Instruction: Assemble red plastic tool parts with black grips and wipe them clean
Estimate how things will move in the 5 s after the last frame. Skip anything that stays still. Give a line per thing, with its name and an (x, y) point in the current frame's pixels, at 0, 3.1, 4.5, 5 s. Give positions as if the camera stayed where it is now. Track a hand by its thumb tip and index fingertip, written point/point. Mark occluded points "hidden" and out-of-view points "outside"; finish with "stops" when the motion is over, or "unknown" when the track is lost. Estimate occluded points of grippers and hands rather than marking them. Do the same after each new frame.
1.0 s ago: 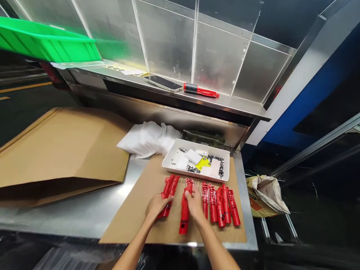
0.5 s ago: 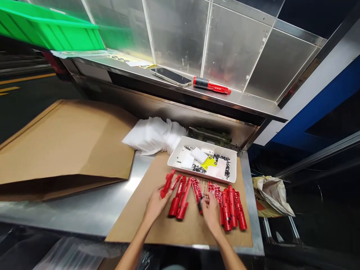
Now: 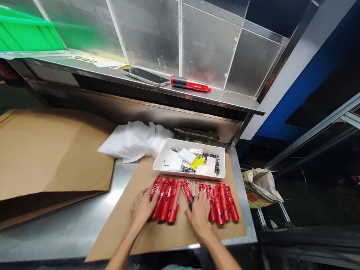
red tool part with black grip: hidden (271, 166) (200, 195) (211, 182)
left hand: (157, 191)/(154, 186) (260, 161)/(271, 161) (223, 193)/(225, 181) (214, 181)/(220, 168)
right hand: (191, 210)/(196, 194) (294, 178)/(287, 167) (226, 190)/(223, 189) (224, 193)/(220, 185)

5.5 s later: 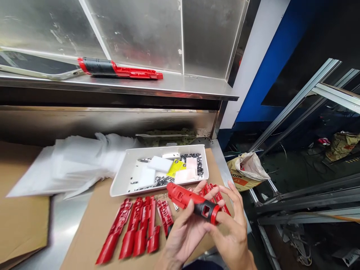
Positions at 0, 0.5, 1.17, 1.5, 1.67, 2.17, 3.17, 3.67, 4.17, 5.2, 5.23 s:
red tool part with black grip: (194, 203) (165, 177) (115, 225) (162, 213) (173, 214) (184, 219) (195, 219) (196, 218) (198, 221) stops
metal nail clipper: (175, 207) (176, 207) (176, 207) (201, 214) (208, 218) (213, 213) (212, 229) (211, 244) (213, 243) (218, 241) (215, 243)
left hand: (196, 202)/(203, 184) (187, 187)/(179, 172) (100, 231)/(116, 213) (155, 211)/(163, 197) (165, 209)/(176, 195) (173, 215)/(183, 197) (187, 210)/(189, 197) (190, 211)/(190, 197) (191, 213)/(193, 195) (189, 210)/(196, 196) (189, 210)/(196, 196)
right hand: (209, 222)/(207, 220) (229, 195)/(228, 189) (170, 201)/(173, 204) (200, 203)/(200, 206) (205, 210)/(204, 204) (214, 209)/(207, 215) unknown

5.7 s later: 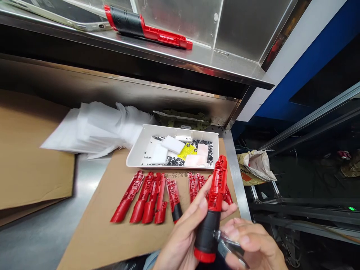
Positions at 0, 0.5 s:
metal nail clipper: (231, 245) (237, 241)
right hand: (233, 256)/(237, 248) (238, 262)/(249, 250)

